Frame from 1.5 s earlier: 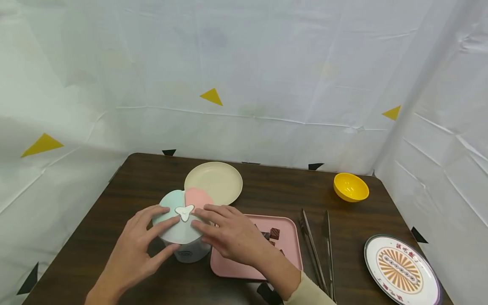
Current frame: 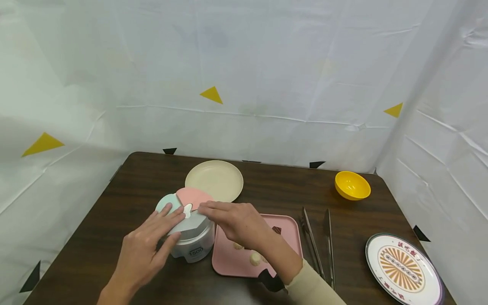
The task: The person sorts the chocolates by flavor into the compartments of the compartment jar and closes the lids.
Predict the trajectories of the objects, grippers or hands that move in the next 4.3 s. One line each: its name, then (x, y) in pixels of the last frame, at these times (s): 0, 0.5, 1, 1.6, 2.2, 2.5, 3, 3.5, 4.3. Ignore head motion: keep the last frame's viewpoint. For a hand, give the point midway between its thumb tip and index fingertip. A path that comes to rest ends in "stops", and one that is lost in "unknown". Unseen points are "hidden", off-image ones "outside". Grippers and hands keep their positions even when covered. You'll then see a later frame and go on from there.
metal tongs: (322, 254) (322, 254) (322, 254) (322, 254) (322, 254) (322, 254) (322, 254) (321, 247) (327, 245)
left hand: (187, 220) (180, 212) (182, 213) stops
right hand: (209, 212) (212, 210) (212, 208) (210, 207) (212, 209) (234, 212) (303, 222) (322, 238) (327, 243)

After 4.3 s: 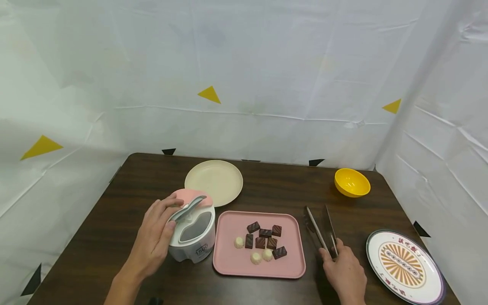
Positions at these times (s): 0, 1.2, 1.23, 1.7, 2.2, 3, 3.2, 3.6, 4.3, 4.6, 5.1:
metal tongs: (327, 242) (299, 239) (300, 239) (299, 241) (298, 241) (293, 233) (285, 227) (256, 224) (218, 228) (216, 229) (216, 232)
brown square chocolate: (277, 230) (277, 230) (277, 230) (277, 230) (277, 230) (277, 219) (268, 215) (237, 217) (201, 223) (200, 224) (197, 226)
right hand: (328, 240) (303, 238) (303, 238) (303, 240) (303, 241) (301, 234) (295, 232) (272, 231) (238, 233) stops

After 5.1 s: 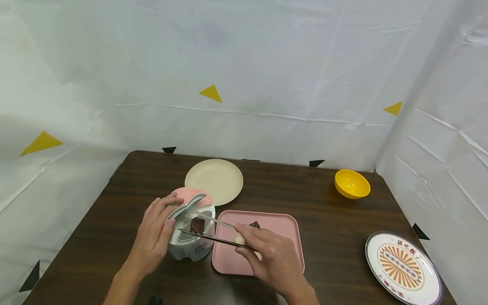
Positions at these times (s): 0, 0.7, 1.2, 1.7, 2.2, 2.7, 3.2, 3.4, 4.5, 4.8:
metal tongs: (220, 234) (222, 232) (222, 232) (237, 230) (281, 226) (291, 242) (292, 244) (291, 245) (290, 236) (278, 232)
brown square chocolate: (271, 243) (271, 243) (271, 243) (271, 243) (271, 243) (271, 243) (271, 243) (272, 241) (271, 229) (258, 221)
right hand: (238, 234) (240, 233) (241, 233) (255, 231) (290, 230) (300, 244) (299, 247) (300, 248) (297, 239) (289, 236)

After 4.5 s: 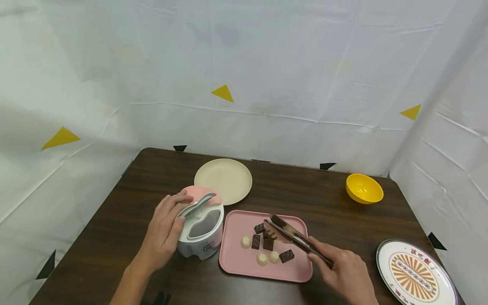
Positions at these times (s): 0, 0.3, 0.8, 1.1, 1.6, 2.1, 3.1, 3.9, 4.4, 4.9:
metal tongs: (299, 240) (286, 235) (257, 229) (240, 228) (232, 231) (231, 232) (261, 228) (290, 249) stops
brown square chocolate: (279, 231) (267, 223) (232, 217) (216, 219) (206, 222) (206, 224) hidden hidden hidden hidden
right hand: (306, 243) (298, 239) (273, 234) (259, 232) (249, 234) (248, 234) (274, 232) (301, 252) stops

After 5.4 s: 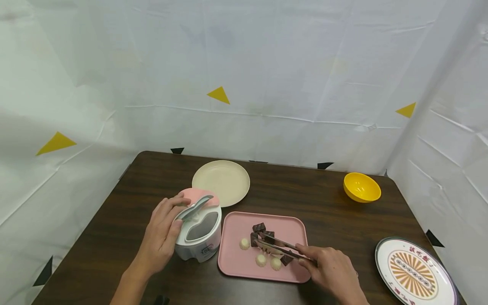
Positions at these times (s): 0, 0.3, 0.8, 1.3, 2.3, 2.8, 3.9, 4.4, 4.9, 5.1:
metal tongs: (287, 249) (286, 247) (283, 236) (252, 233) (254, 228) (253, 228) (259, 218) (235, 229) (232, 231) (231, 232)
brown square chocolate: (268, 243) (269, 240) (263, 224) (234, 224) (236, 221) (237, 220) (235, 205) (209, 217) (206, 220) (205, 222)
right hand: (297, 250) (299, 249) (298, 239) (272, 237) (265, 229) (263, 230) (273, 223) (254, 233) stops

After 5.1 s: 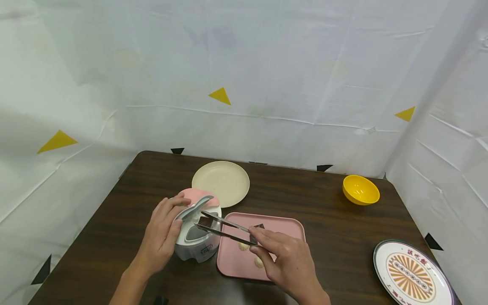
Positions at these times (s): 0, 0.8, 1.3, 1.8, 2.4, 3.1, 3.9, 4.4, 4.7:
metal tongs: (231, 232) (239, 235) (277, 237) (320, 245) (342, 255) (343, 256) (345, 263) stops
right hand: (251, 234) (256, 236) (284, 238) (325, 246) (346, 258) (346, 259) (348, 249) (272, 222) (234, 212)

